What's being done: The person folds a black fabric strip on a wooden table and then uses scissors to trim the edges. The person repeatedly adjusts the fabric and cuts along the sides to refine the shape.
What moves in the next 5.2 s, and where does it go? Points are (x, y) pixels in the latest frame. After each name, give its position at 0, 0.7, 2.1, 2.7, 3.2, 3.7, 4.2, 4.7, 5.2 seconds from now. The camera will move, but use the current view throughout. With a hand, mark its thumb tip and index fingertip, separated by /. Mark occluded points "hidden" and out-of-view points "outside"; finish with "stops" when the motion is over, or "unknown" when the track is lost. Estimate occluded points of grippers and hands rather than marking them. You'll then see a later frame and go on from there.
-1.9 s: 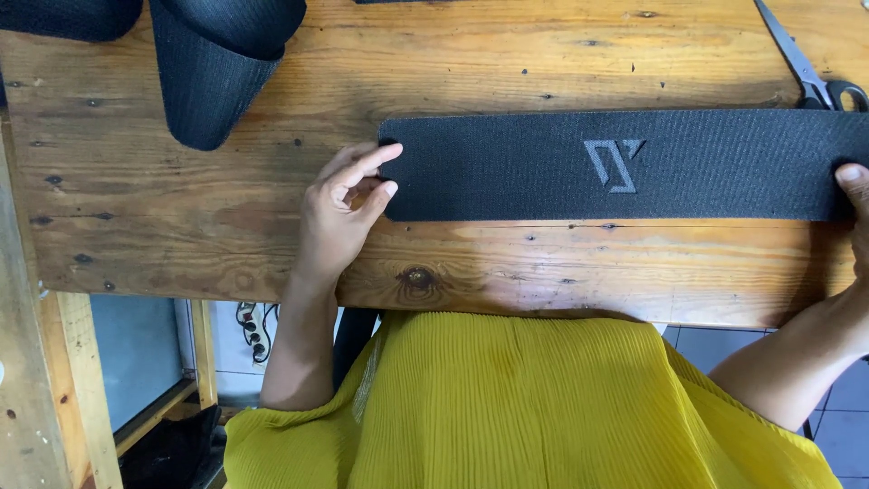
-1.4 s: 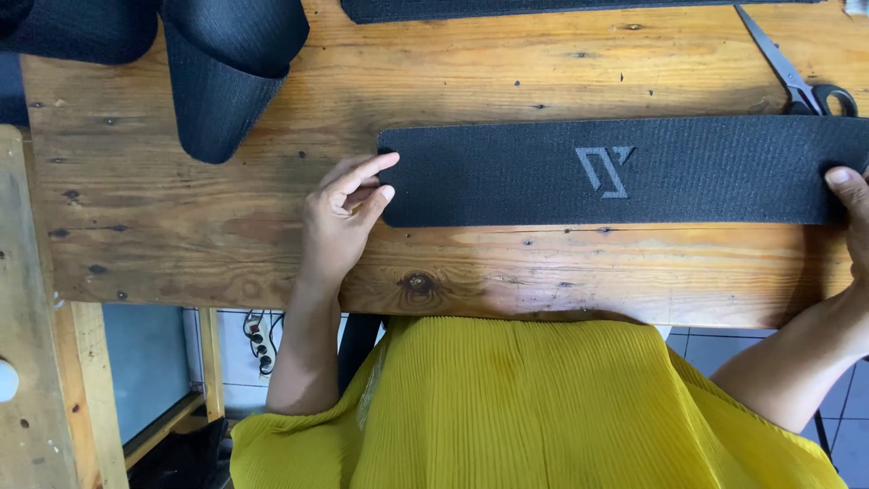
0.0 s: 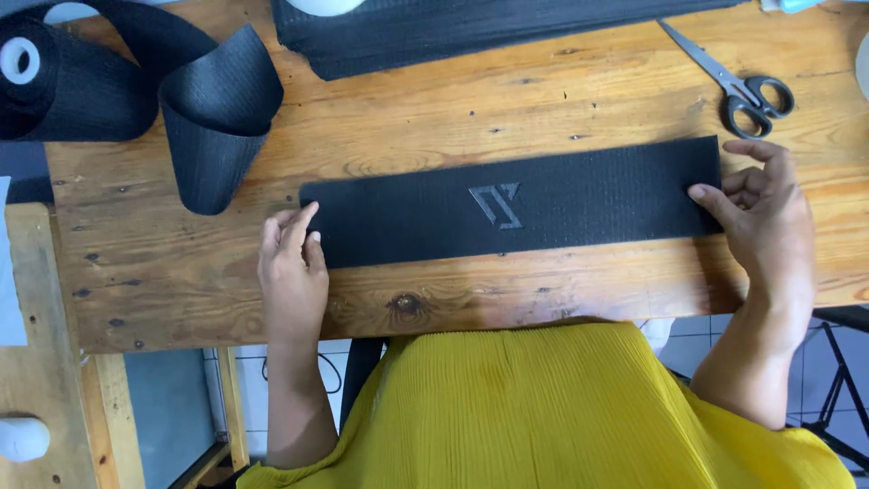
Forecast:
black fabric strip with logo: (508, 205) (500, 213) (471, 211) (471, 212) (468, 212) stops
left hand: (309, 239)/(315, 207) (396, 224)/(372, 166) (627, 163)/(632, 121) (670, 143)/(658, 149) (676, 145)/(661, 144) (676, 150)/(633, 165) (666, 148)/(643, 148) (658, 148)/(638, 141) (658, 151)/(637, 145)
right hand: (693, 193)/(730, 154) (676, 198)/(715, 157) (657, 193)/(695, 162) (653, 194)/(693, 165) (666, 179)/(667, 182) (668, 180)/(669, 184) (663, 178)/(663, 184) (662, 227)/(660, 240) (662, 211)/(655, 223)

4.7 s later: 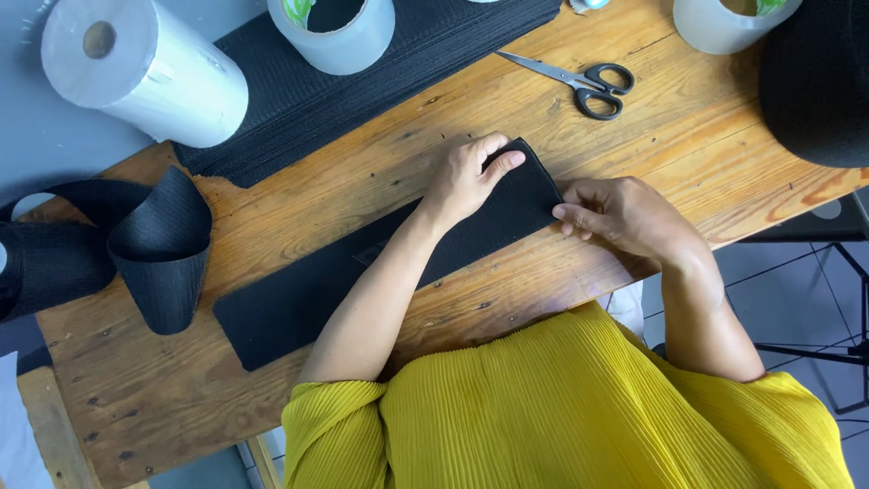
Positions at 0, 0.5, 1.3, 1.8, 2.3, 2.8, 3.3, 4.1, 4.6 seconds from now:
left hand: (523, 152)/(513, 149) (521, 155)/(510, 154) (514, 153)/(500, 155) (514, 154)/(500, 159) (511, 152)/(504, 149) (508, 160)/(499, 151) (504, 164)/(498, 153) (509, 166)/(496, 158) (508, 162)/(491, 157)
right hand: (552, 216)/(559, 227) (549, 202)/(551, 213) (536, 185)/(543, 187) (533, 180)/(538, 177) (534, 176)/(539, 173) (535, 177)/(542, 176) (535, 174)/(542, 175) (534, 175)/(541, 176) (551, 158)/(548, 169)

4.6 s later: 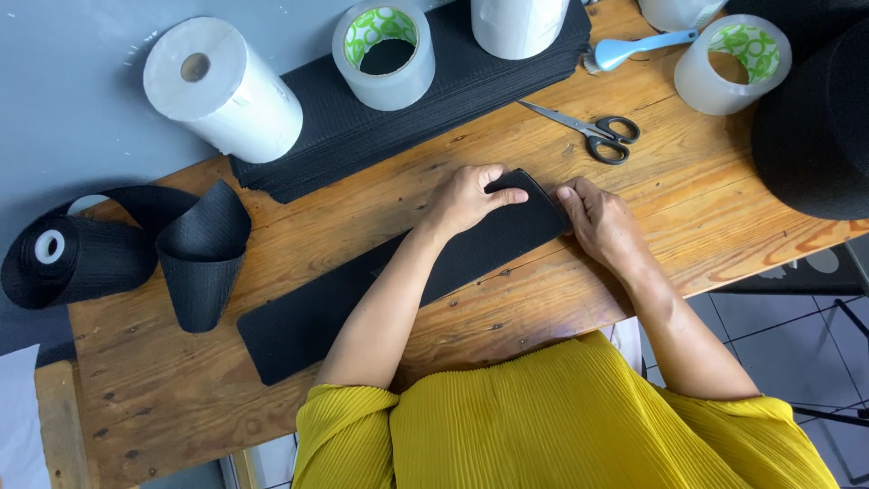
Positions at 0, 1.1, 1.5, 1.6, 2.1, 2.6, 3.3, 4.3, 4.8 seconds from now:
black fabric strip with logo: (396, 274) (392, 273) (392, 271) (393, 270) (394, 270) (395, 269) (392, 273) (508, 202) (497, 202)
left hand: (524, 193)/(508, 189) (508, 177)/(483, 182) (508, 177)/(479, 183) (508, 176)/(477, 183) (508, 177)/(476, 185) (508, 178)/(480, 185) (506, 185)/(495, 145) (366, 275)/(366, 232) (347, 262)/(342, 247)
right hand: (562, 193)/(559, 204) (549, 193)/(551, 209) (536, 202)/(543, 220) (548, 188)/(549, 212) (546, 195)/(550, 215) (540, 189)/(543, 194) (507, 181)/(520, 177) (648, 112)/(667, 119) (646, 120)/(666, 132)

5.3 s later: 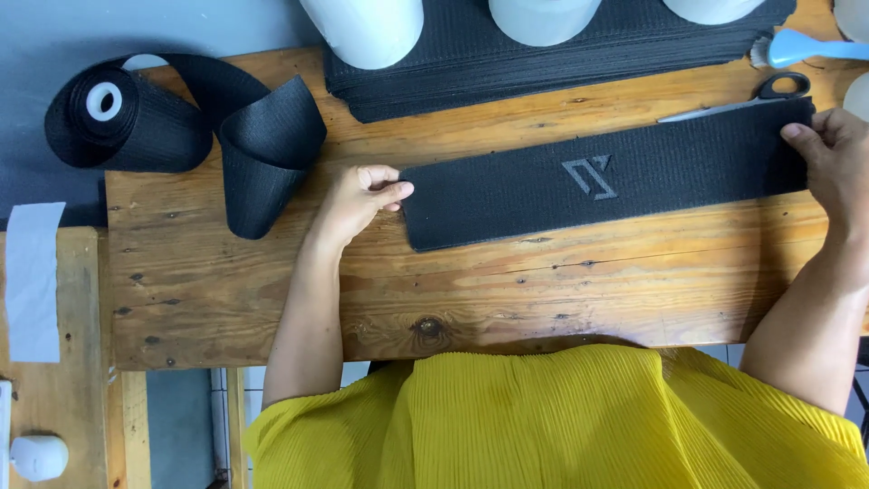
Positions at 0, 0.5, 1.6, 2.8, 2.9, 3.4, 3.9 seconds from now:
left hand: (412, 189)/(408, 191) (411, 192)/(408, 192) (410, 195)/(406, 193) (408, 176)/(404, 162) (407, 176)/(416, 173) (415, 210)/(424, 167) (416, 213)/(422, 165)
right hand: (787, 125)/(807, 141) (785, 129)/(804, 142) (784, 143)/(796, 142) (788, 136)/(795, 135) (788, 136)/(796, 135) (790, 136)/(794, 134) (796, 131)/(795, 132)

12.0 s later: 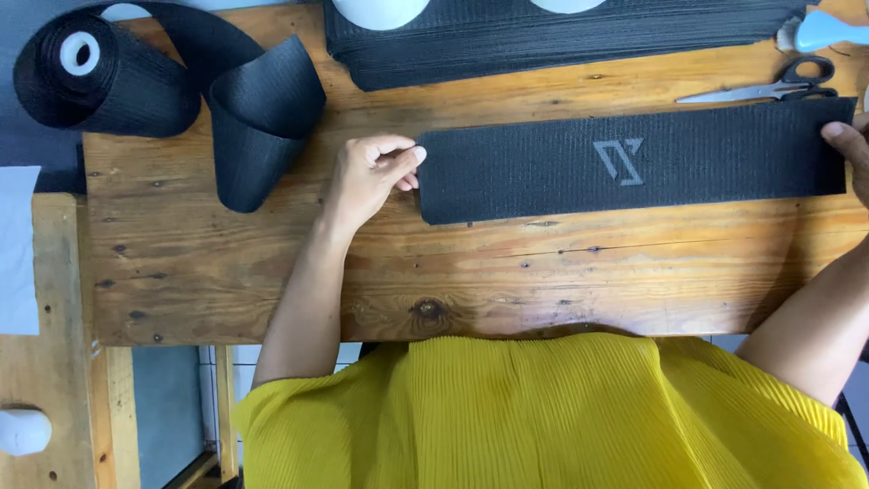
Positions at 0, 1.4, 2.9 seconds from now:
black fabric strip with logo: (630, 160) (621, 162) (460, 218)
left hand: (422, 155)/(422, 151) (414, 158)/(416, 157) (263, 228)/(256, 223)
right hand: (827, 122)/(842, 139) (825, 122)/(846, 135) (636, 182)/(657, 199)

